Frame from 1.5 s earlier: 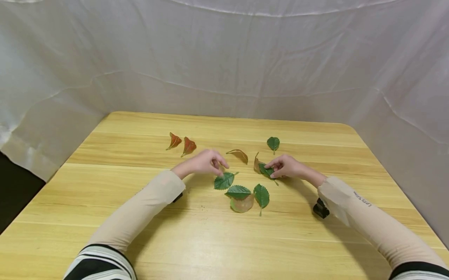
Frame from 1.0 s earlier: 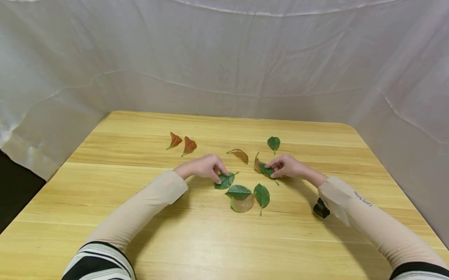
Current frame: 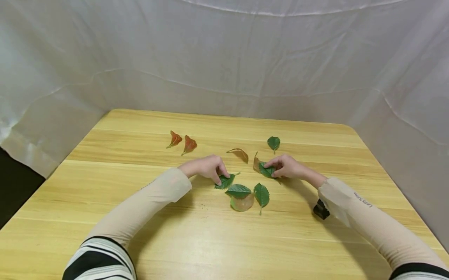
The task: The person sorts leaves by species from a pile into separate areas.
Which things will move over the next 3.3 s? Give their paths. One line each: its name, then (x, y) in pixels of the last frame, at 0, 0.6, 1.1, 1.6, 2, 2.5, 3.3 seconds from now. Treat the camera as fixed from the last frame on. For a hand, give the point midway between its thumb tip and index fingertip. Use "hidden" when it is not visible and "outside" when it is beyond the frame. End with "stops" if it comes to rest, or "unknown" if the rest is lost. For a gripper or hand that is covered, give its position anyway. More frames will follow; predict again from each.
green leaf: (267, 170) (270, 168) (275, 159) (282, 145) (287, 141) (289, 144) (288, 145)
right hand: (270, 171) (273, 167) (278, 159) (287, 147) (291, 143) stops

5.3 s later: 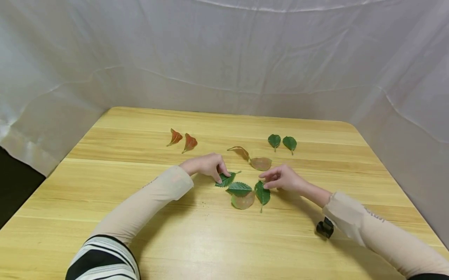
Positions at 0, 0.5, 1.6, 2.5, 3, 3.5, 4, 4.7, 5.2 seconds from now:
reddish-brown leaf: (261, 163) (261, 163) (261, 163) (261, 163) (261, 163) (261, 163) (261, 164) (252, 165) (252, 155)
left hand: (226, 180) (227, 180) (232, 165) (247, 151) (252, 155) (254, 158) (255, 160) (253, 162) (252, 147)

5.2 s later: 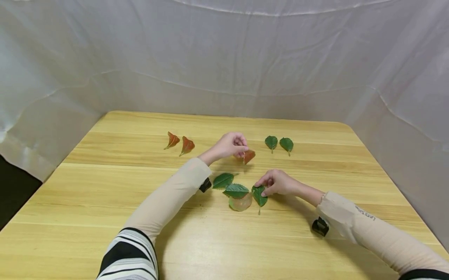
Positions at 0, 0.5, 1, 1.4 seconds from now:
reddish-brown leaf: (248, 156) (244, 147) (234, 139) (226, 134)
left hand: (249, 148) (243, 139) (232, 134) (224, 132)

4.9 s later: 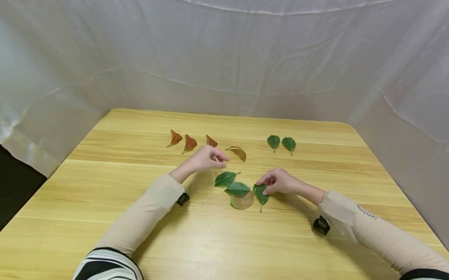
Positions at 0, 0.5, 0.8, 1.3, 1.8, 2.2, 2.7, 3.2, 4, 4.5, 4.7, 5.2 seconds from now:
green leaf: (225, 179) (225, 179) hidden hidden hidden hidden hidden hidden (231, 174) (230, 172) (233, 174) (239, 176)
left hand: (228, 164) (237, 183) (238, 186) (241, 191) (242, 196) (239, 198) stops
right hand: (262, 189) (262, 189) (262, 189) (261, 189) (262, 189) (261, 186) (253, 171) (242, 169) (239, 173) (244, 174) (247, 176) (251, 176)

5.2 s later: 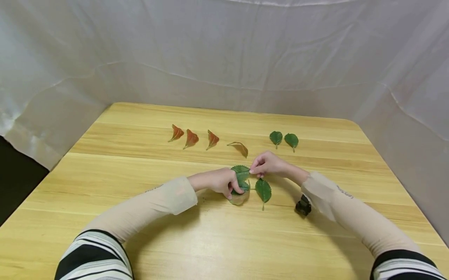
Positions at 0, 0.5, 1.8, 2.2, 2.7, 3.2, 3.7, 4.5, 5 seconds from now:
green leaf: (241, 173) (250, 166) (292, 140) (303, 135) (305, 138) stops
right hand: (252, 173) (262, 165) (298, 142) (309, 136) (312, 138) (308, 143) (311, 143) (306, 142) (303, 142)

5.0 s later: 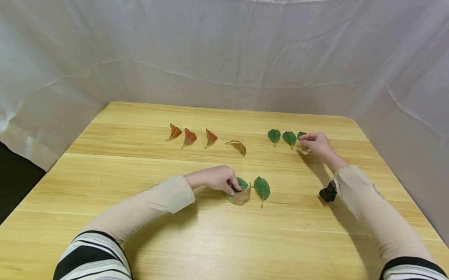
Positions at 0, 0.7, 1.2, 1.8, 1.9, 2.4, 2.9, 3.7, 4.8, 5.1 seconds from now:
left hand: (239, 194) (239, 194) (239, 193) (239, 193) (239, 194) (238, 193) (238, 194) (234, 192) stops
right hand: (301, 140) (286, 145) (272, 155) (260, 172) (259, 173) (258, 184) (259, 188) stops

